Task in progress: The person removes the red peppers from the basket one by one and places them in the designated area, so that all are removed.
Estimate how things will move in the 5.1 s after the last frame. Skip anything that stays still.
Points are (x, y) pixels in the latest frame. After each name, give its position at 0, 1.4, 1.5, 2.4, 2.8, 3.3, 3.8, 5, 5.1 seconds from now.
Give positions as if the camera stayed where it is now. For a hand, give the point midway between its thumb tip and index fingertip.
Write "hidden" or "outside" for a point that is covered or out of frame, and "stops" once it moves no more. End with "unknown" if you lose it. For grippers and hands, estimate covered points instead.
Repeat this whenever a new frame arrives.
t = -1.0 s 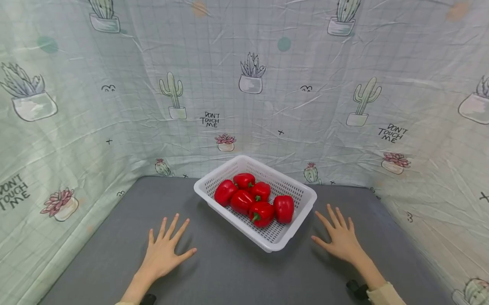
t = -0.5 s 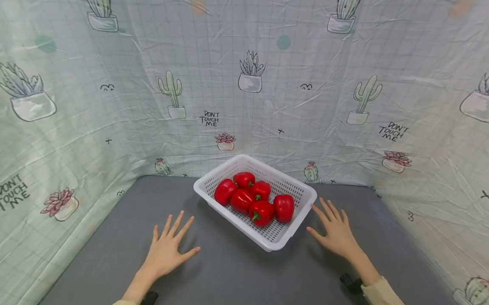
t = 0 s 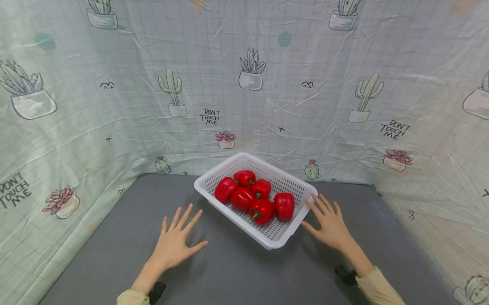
right hand: (303, 213) (284, 199) (283, 198) (278, 194) (276, 194) (275, 196) (275, 199) stops

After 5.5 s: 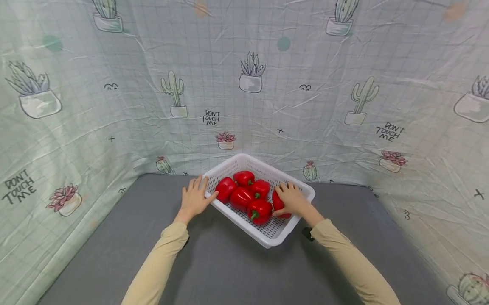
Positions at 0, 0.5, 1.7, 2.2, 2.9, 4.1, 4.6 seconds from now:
red bell pepper: (282, 203) (282, 202) (286, 197) (292, 192) (306, 191) (329, 195) (331, 194)
right hand: (272, 202) (274, 201) (278, 197) (285, 194) (300, 191) (322, 194) (324, 192)

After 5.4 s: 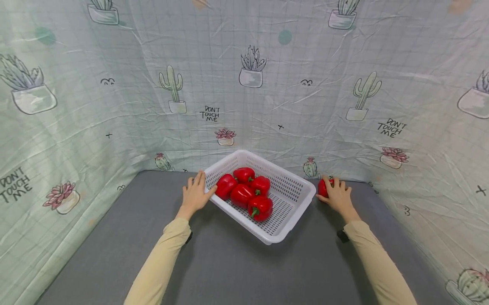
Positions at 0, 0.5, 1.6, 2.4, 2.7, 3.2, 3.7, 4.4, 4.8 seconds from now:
right hand: (319, 186) (317, 186) (320, 189) (313, 191) (305, 195) (289, 201) (276, 199) (262, 203) (257, 203)

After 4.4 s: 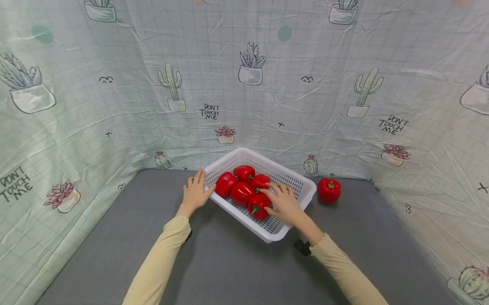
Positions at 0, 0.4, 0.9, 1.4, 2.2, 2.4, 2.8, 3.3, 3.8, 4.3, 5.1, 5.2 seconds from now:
right hand: (261, 201) (256, 201) (254, 204) (255, 207) (257, 210) (257, 210) (258, 210) (256, 209) (254, 206) (256, 206) (259, 204) (260, 203)

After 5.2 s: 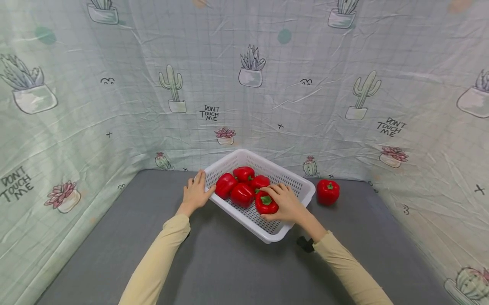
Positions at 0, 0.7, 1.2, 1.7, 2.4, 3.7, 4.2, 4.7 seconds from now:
red bell pepper: (267, 202) (279, 197) (290, 197) (305, 198) (328, 195) (353, 183) (353, 185) (354, 193)
right hand: (260, 204) (271, 198) (281, 199) (297, 199) (321, 195) (348, 176) (352, 177) (350, 185)

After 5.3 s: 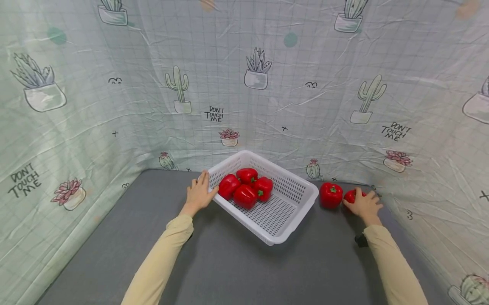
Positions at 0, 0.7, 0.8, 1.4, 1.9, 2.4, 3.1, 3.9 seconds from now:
right hand: (351, 196) (351, 199) (349, 198) (347, 197) (348, 197) (339, 193) (304, 193) (270, 180)

